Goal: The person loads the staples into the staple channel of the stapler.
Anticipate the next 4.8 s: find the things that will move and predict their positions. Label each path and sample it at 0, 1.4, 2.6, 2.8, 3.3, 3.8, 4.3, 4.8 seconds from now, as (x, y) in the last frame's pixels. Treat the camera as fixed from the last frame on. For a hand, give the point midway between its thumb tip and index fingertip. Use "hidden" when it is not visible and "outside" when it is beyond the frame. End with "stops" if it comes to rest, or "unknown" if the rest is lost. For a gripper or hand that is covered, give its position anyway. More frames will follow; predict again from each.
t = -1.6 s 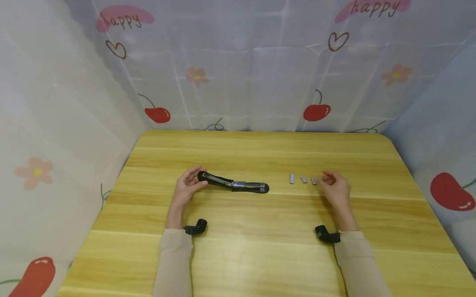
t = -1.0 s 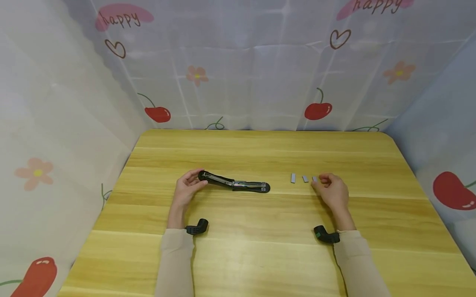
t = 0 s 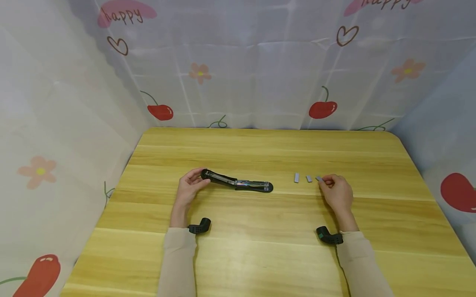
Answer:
short silver staple strip: (319, 179) (287, 170) (246, 182) stops
right hand: (324, 181) (290, 172) (249, 181) (249, 182) (249, 182) (249, 183) (248, 183) (259, 180)

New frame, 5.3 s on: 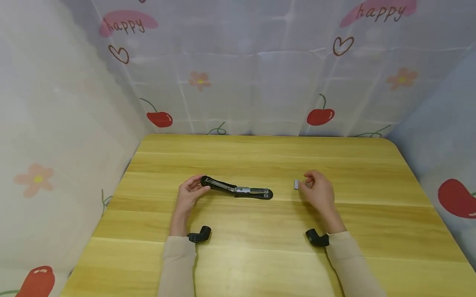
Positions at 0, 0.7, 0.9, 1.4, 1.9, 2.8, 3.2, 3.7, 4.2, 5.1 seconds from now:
short silver staple strip: (308, 185) (308, 185) (308, 185) (310, 179) (310, 177) (287, 179) (268, 181) (256, 187) stops
right hand: (304, 180) (312, 186) (312, 186) (314, 180) (314, 179) (291, 179) (272, 182) (259, 187) stops

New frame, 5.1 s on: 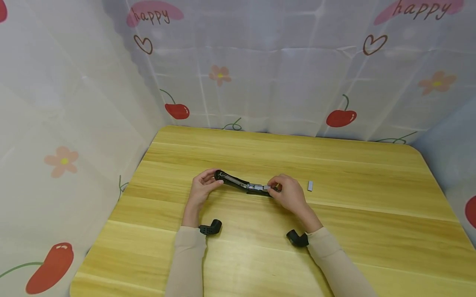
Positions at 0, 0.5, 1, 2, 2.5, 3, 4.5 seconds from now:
right hand: (269, 188) (268, 189) (268, 188) (312, 181) (313, 187) (316, 187) (313, 184)

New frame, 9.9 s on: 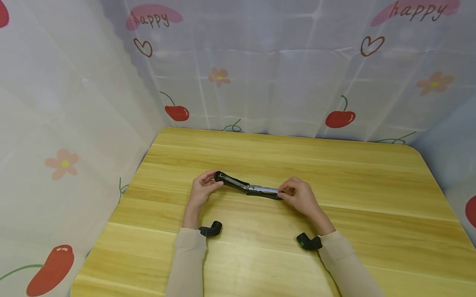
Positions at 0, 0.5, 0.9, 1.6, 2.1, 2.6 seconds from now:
black stapler: (248, 189) (249, 189) (249, 189) (251, 189) (260, 187) (270, 190)
left hand: (223, 177) (223, 177) (223, 177) (240, 172) (267, 176) (282, 186)

